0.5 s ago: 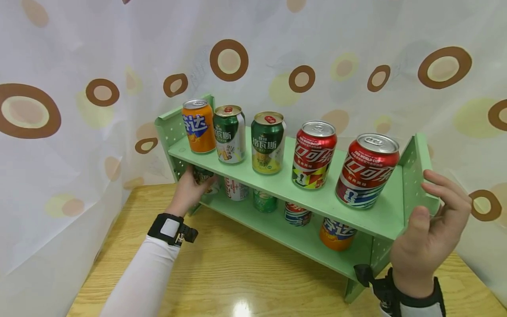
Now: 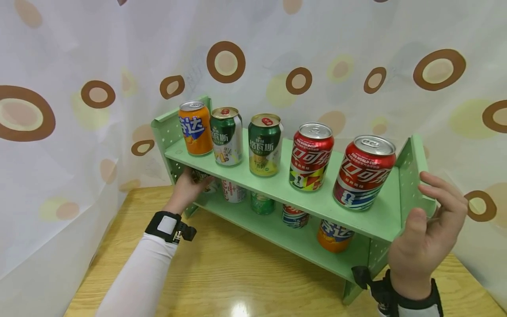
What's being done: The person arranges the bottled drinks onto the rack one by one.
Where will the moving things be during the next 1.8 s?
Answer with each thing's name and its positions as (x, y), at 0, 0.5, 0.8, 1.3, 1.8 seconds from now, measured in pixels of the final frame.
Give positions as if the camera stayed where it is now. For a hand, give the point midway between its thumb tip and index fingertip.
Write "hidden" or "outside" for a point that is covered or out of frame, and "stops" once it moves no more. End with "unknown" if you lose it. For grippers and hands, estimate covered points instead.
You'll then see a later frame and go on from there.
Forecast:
left hand: (213, 168) (214, 167) (214, 168) (209, 180) unknown

